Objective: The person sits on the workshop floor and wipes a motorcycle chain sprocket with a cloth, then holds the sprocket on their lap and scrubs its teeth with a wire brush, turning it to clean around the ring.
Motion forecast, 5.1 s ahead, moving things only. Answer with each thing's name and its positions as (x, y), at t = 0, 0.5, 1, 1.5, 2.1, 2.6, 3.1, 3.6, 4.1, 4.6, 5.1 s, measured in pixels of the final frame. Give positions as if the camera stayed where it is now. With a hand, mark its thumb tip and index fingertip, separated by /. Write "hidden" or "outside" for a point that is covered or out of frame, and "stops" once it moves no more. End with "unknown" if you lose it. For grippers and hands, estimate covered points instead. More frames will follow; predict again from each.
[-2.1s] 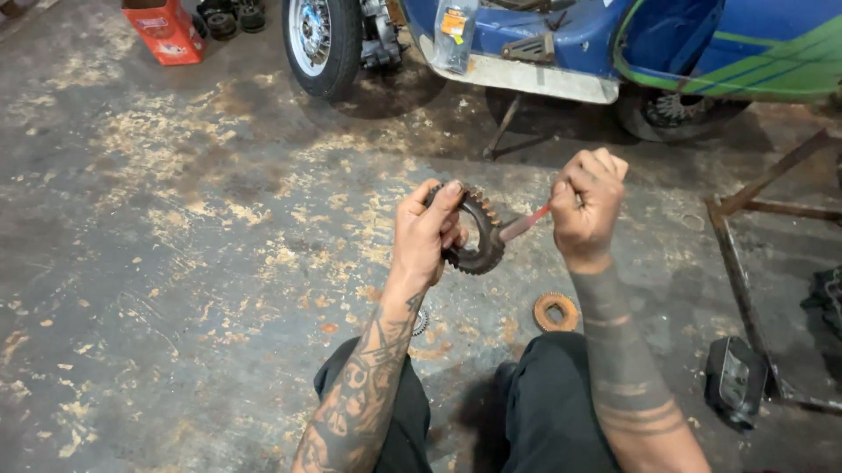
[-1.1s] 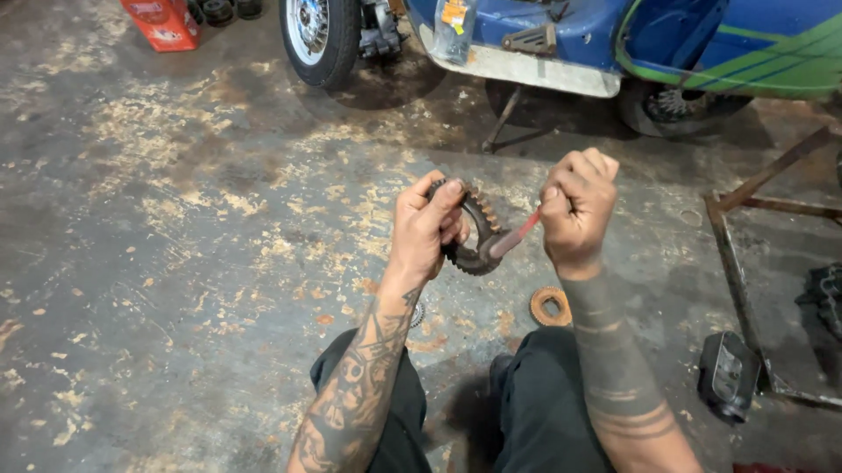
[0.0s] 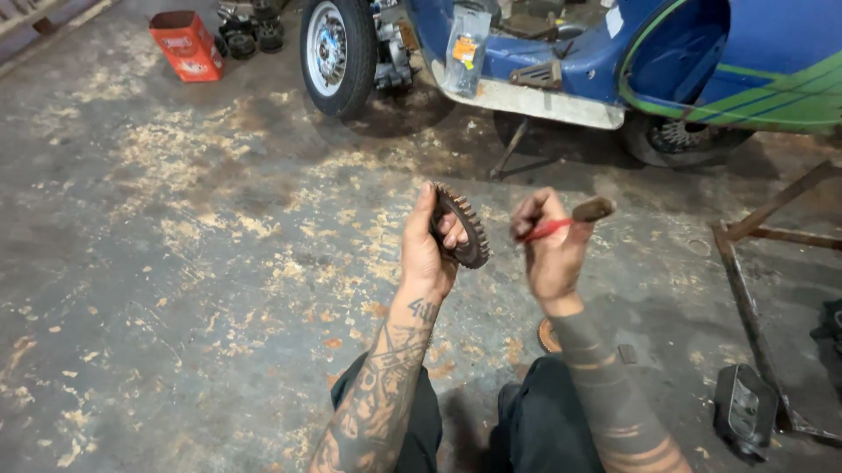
dark metal toothed sprocket ring: (459, 226) (469, 217) (466, 205) (446, 214) (465, 232) (475, 251) (476, 254) (480, 257) (470, 257) (465, 245) (478, 332)
red-handled wire brush: (559, 225) (519, 229) (516, 223) (518, 233) (556, 246) (564, 250) (544, 250) (549, 257) (581, 223) (652, 195) (580, 359)
left hand: (420, 184)/(441, 214) (436, 185)/(448, 208) (425, 183)/(447, 197) (409, 179)/(429, 197) (432, 188)/(440, 225) (438, 195)/(454, 215) (447, 196)/(449, 227) (458, 199)/(462, 224) (444, 197)/(444, 228) (414, 193)/(426, 224) (425, 289)/(444, 304)
right hand: (598, 217)/(522, 215) (476, 217)/(481, 211) (479, 214)/(482, 211) (471, 235)/(477, 210) (567, 200)/(539, 251) (561, 201)/(561, 239) (552, 195)/(557, 233) (551, 205)/(564, 246) (592, 193)/(577, 228) (656, 181)/(609, 192) (516, 383)/(515, 329)

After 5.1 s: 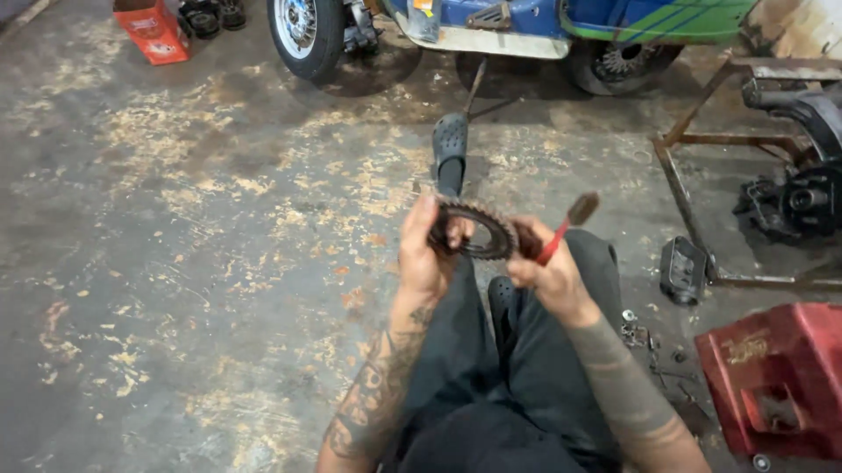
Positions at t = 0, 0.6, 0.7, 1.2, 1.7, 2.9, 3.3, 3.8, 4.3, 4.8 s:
dark metal toothed sprocket ring: (472, 230) (489, 330) (492, 343) (487, 354) (478, 356) (487, 376) (487, 373) (486, 374) (486, 377) (483, 370)
red-handled wire brush: (558, 236) (527, 330) (522, 338) (531, 373) (512, 378) (505, 372) (508, 380) (507, 378) (496, 366) (503, 383)
left hand: (423, 199)/(440, 211) (470, 341)/(488, 349) (475, 351)/(490, 360) (478, 362)/(484, 370) (475, 356)/(476, 373) (480, 364)/(482, 389) (478, 363)/(483, 389) (474, 365)/(483, 390) stops
right hand: (509, 265)/(502, 225) (494, 337)/(490, 319) (493, 349)/(490, 333) (532, 397)/(529, 370) (520, 406)/(512, 374) (517, 400)/(504, 374) (523, 411)/(510, 387) (520, 407)/(505, 380) (510, 397)/(495, 370) (520, 413)/(503, 386)

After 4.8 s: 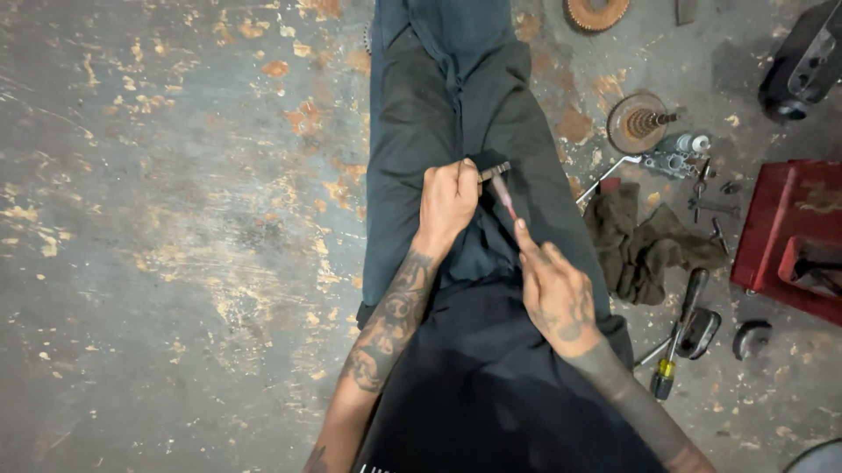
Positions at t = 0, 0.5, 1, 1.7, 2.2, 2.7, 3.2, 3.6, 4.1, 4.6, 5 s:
red-handled wire brush: (510, 210) (532, 216) (527, 213) (517, 201) (517, 205) (539, 222) (535, 216) (526, 216) (521, 198) (519, 203) (515, 194)
right hand: (523, 254)/(509, 219) (539, 259)/(533, 224) (536, 252)/(529, 219) (527, 244)/(516, 210) (524, 243)/(513, 211) (541, 264)/(538, 229) (538, 257)/(536, 225) (535, 257)/(527, 222) (532, 246)/(523, 208) (525, 246)/(517, 207) (523, 239)/(515, 200)

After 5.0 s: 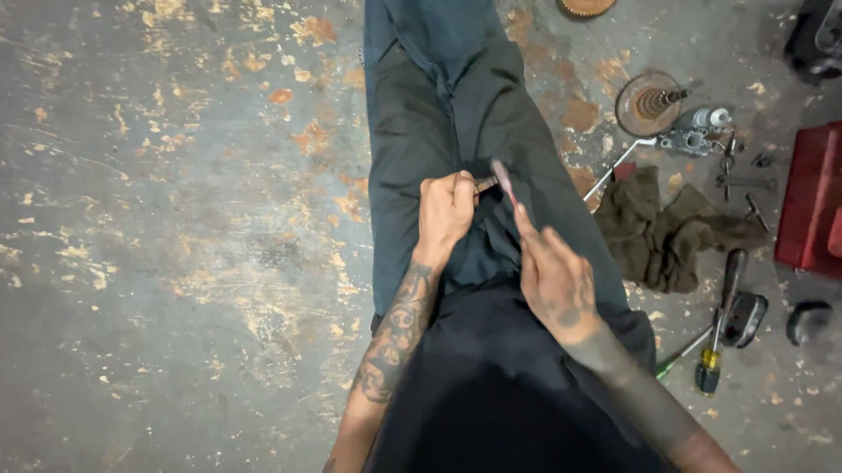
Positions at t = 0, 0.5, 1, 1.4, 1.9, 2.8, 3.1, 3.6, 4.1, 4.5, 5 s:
dark metal toothed sprocket ring: (482, 185) (485, 189) (459, 182) (462, 184) (465, 190) (473, 195) (474, 191) (474, 185) stops
red-handled wire brush: (513, 200) (518, 199) (533, 233) (537, 224) (536, 223) (525, 218) (520, 208) (520, 207) (508, 185) (509, 194) (512, 195)
left hand: (463, 174)/(474, 204) (465, 175)/(476, 206) (433, 172)/(457, 194) (435, 174)/(456, 194) (434, 178)/(453, 203) (457, 182)/(468, 208) (460, 181)/(467, 209) (459, 177)/(468, 204) stops
right hand: (525, 245)/(513, 206) (529, 243)/(516, 203) (540, 274)/(531, 239) (545, 271)/(540, 234) (544, 268)/(541, 229) (537, 259)/(526, 224) (533, 252)/(521, 214) (530, 248)/(518, 213) (521, 229)/(507, 193) (522, 234)/(508, 198) (527, 237)/(512, 199)

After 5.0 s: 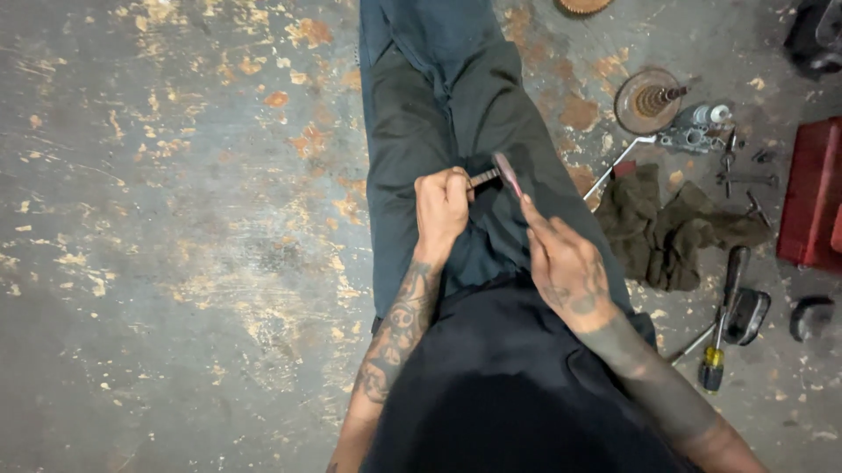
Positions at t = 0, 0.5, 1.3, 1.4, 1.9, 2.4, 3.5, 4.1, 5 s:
red-handled wire brush: (518, 192) (514, 183) (546, 213) (548, 210) (549, 207) (549, 206) (533, 210) (525, 205) (512, 189)
left hand: (460, 175)/(471, 200) (461, 174)/(471, 201) (446, 167)/(464, 194) (445, 170)/(463, 196) (454, 171)/(470, 197) (488, 194)/(491, 194) (469, 172)/(478, 213) stops
right hand: (534, 233)/(518, 196) (526, 221)/(513, 190) (557, 254)/(549, 221) (558, 250)/(550, 218) (560, 250)/(553, 216) (560, 247)/(554, 213) (552, 253)/(539, 218) (541, 245)/(528, 217) (533, 234)/(518, 200)

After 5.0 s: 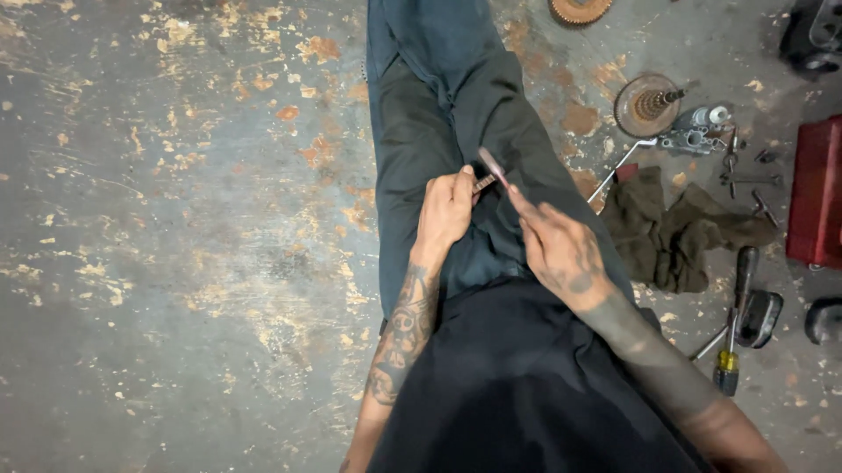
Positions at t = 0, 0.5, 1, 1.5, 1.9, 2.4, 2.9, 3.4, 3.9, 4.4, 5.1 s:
red-handled wire brush: (507, 184) (509, 186) (518, 203) (507, 188) (506, 182) (512, 192) (536, 203) (520, 211) (515, 208) (505, 191) (506, 185)
right hand: (529, 227)/(513, 195) (533, 228)/(517, 200) (537, 239)/(520, 210) (530, 229)/(512, 198) (528, 225)/(512, 196) (534, 232)/(518, 201) (552, 248)/(539, 214) (541, 249)/(526, 219) (535, 247)/(521, 222) (524, 234)/(510, 208) (524, 227)/(510, 200)

